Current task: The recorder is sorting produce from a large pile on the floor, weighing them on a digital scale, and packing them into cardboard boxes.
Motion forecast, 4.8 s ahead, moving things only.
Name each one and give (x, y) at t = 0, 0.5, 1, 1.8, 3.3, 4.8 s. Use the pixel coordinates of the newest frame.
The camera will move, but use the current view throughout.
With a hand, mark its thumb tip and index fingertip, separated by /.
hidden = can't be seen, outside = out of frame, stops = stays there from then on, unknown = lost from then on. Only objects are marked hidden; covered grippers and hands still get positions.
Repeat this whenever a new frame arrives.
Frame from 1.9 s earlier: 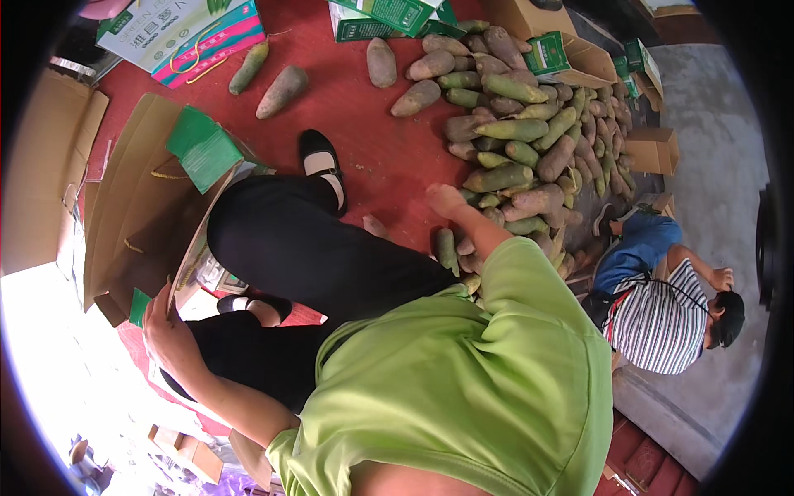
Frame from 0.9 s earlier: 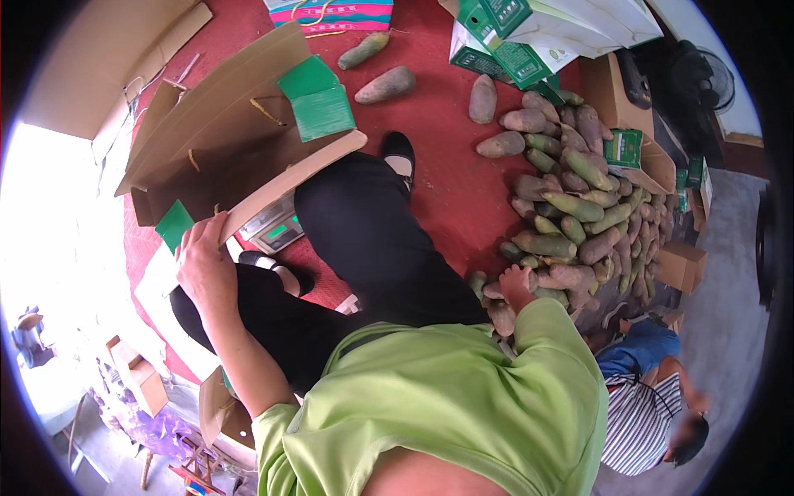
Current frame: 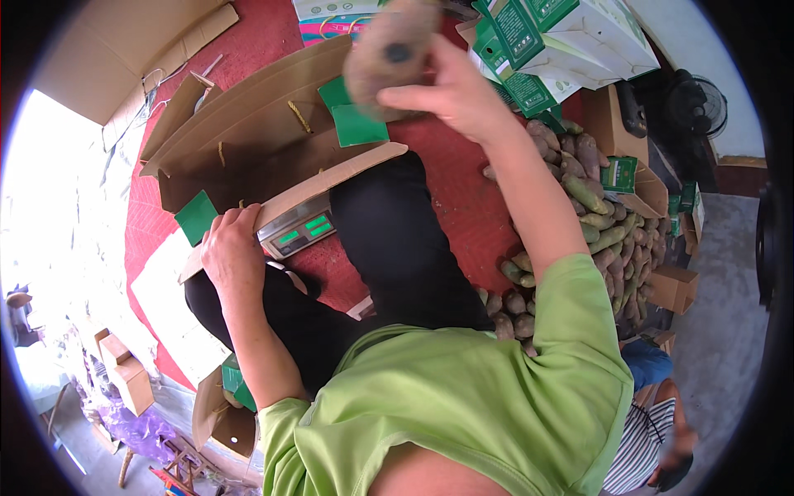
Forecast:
green and white carton with yellow handles: (267, 143) (256, 140) (277, 137) stops
brown radish with dark spot: (391, 56) (277, 162) hidden hidden hidden hidden
dark green radish: (549, 260) (549, 260) (549, 260) (534, 261) (311, 143) (311, 143)
left hand: (247, 227)/(254, 207) (244, 232)/(251, 209) (241, 225)/(246, 206) (241, 221)/(247, 202) (241, 221)/(247, 202) (234, 214)/(242, 195)
right hand: (384, 98)/(381, 48) (313, 171)/(286, 143) (452, 174)/(452, 166) (544, 266)/(563, 259) (391, 102)/(397, 71) (548, 282)/(552, 278)

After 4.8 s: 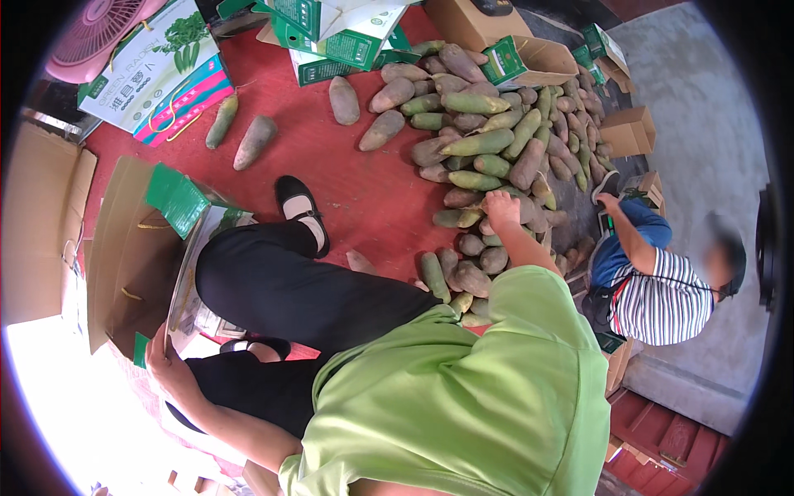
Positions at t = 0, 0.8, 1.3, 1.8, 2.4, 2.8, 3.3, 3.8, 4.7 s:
green and white carton with yellow handles: (155, 260) (139, 274) (131, 281) (148, 260) (156, 259) (155, 257) (145, 270) (142, 285) (154, 264)
large brown radish: (521, 208) (206, 164) (146, 294) hidden hidden hidden (188, 274) (188, 274) hidden
green radish: (434, 275) (434, 275) (434, 275) (434, 275) (434, 275) (436, 286) (435, 264) (255, 152) hidden
right hand: (488, 207)/(490, 201) (264, 133)/(260, 73) (136, 274)/(124, 253) (319, 152)/(315, 141) (434, 266)/(436, 256) (423, 273)/(423, 259) (436, 272)/(434, 253) (317, 137)/(322, 86) (407, 196)/(406, 185)

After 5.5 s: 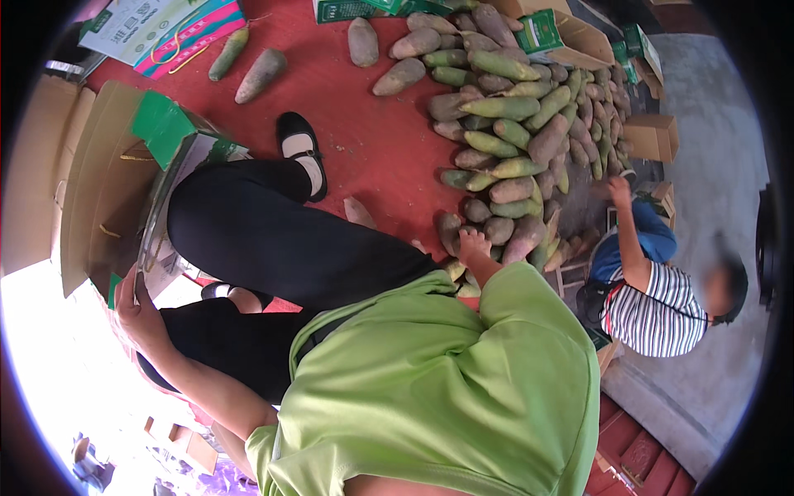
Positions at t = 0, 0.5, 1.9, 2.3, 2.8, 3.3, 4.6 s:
green and white carton with yellow handles: (134, 192) (124, 204) (136, 197) (136, 193) (132, 193) (118, 204) (128, 197)
short brown radish: (470, 244) (439, 200) hidden hidden hidden hidden hidden
yellow-green radish: hidden hidden hidden hidden hidden (510, 166) (152, 202)
right hand: (463, 258)/(463, 233) (444, 216)/(445, 182) (317, 120)/(314, 111) (460, 187)/(461, 180) (489, 174)/(486, 173) (507, 157)/(507, 157) (344, 102)/(338, 92)

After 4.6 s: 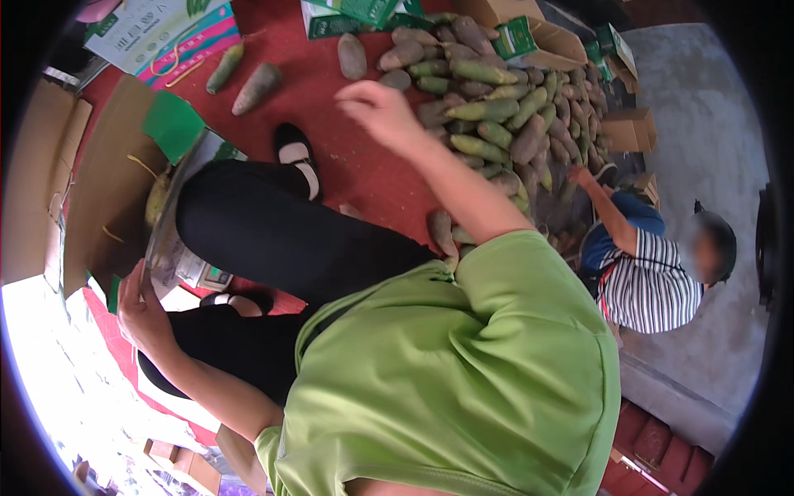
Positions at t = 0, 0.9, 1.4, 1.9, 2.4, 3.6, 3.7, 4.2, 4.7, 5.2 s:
green and white carton with yellow handles: (136, 192) (147, 192) (144, 192) (138, 189) (125, 204) (134, 225) (134, 228) (139, 224) (136, 206) (135, 223)
slim brown radish: (440, 231) (443, 233) (437, 222) (424, 230) (398, 176) hidden hidden hidden hidden hidden
left hand: (143, 274)/(140, 261) (138, 281)/(133, 270) (135, 278)/(130, 271) (147, 283)/(143, 265) (157, 290)/(146, 279) (135, 283)/(125, 275) (136, 280)/(123, 274) (137, 272)/(126, 265) (131, 283)/(121, 272) (136, 273)/(122, 267)
right hand: (345, 106)/(339, 97) (437, 230)/(445, 212) (434, 236)/(441, 213) (417, 241)/(428, 222) (407, 181)/(410, 160) (394, 180)/(392, 174) (403, 191)/(402, 185) (397, 203)/(397, 199) (396, 199)/(394, 197) (448, 115)/(458, 108)

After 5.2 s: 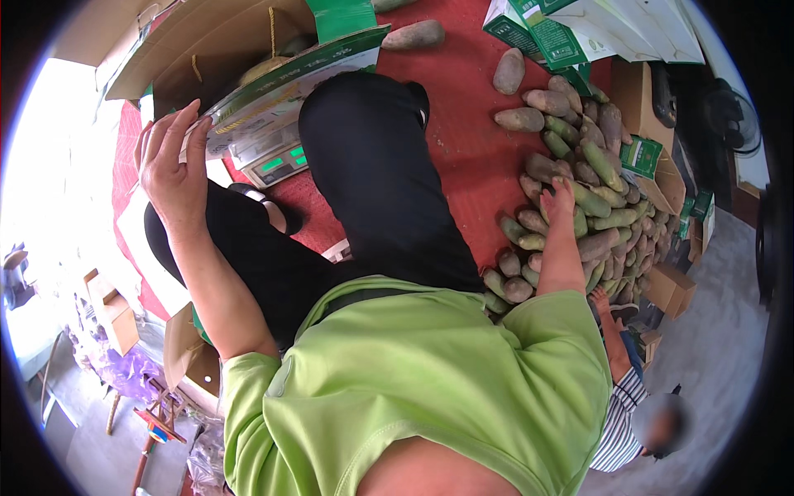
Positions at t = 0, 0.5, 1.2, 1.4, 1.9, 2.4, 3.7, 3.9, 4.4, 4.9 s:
green and white carton with yellow handles: (242, 72) (261, 36) (219, 55) (201, 65) (144, 107) (114, 231) hidden hidden hidden hidden
yellow-green radish: (263, 71) (263, 71) (263, 71) (263, 71) (224, 86) (156, 210) hidden hidden hidden hidden
left hand: (206, 122)/(196, 106) (199, 126)/(194, 107) (197, 130)/(196, 132) (192, 137)/(195, 137) (151, 163)/(152, 164) (124, 302)/(123, 304) (322, 117)/(333, 99) (288, 101)/(294, 83) (276, 101)/(284, 81) (265, 100)/(271, 85)
right hand: (552, 177)/(562, 176) (560, 176)/(572, 178) (446, 7)/outside outside outside (120, 154)/(122, 148) outside outside outside outside

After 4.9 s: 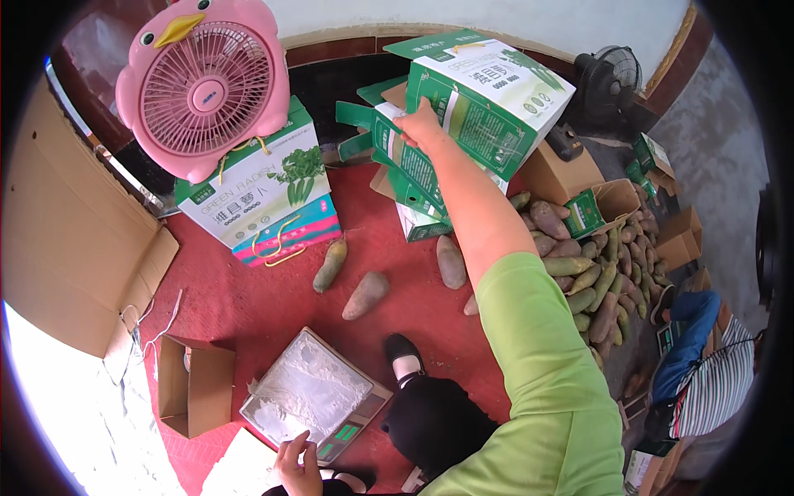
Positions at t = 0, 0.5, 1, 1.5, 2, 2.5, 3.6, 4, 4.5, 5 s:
green and white carton with yellow handles: (416, 161) (436, 157) (589, 165) (301, 468) (264, 439) (268, 427) (275, 434) (276, 428) (271, 431) (272, 441)
green and white printed radish carton: (490, 102) (516, 112) (499, 144) (472, 191) stops
long pale green radish: hidden hidden hidden hidden (576, 325) (576, 325) (569, 310) (564, 313) (487, 357) outside
left hand: (309, 447)/(305, 435) (314, 452)/(310, 440) (312, 458)/(299, 443) (282, 475)/(227, 481) outside/(265, 493) (274, 491)/(270, 485) outside/(276, 491) (284, 493)/(280, 484) stops
right hand: (394, 121)/(418, 99) (451, 153)/(458, 136) (669, 193)/(645, 179) (438, 366)/(423, 370) (300, 342)/(312, 353) (434, 343)/(432, 339) (547, 293)/(538, 306) (553, 291)/(545, 299) (494, 326)/(486, 321) (318, 424)/(302, 390)

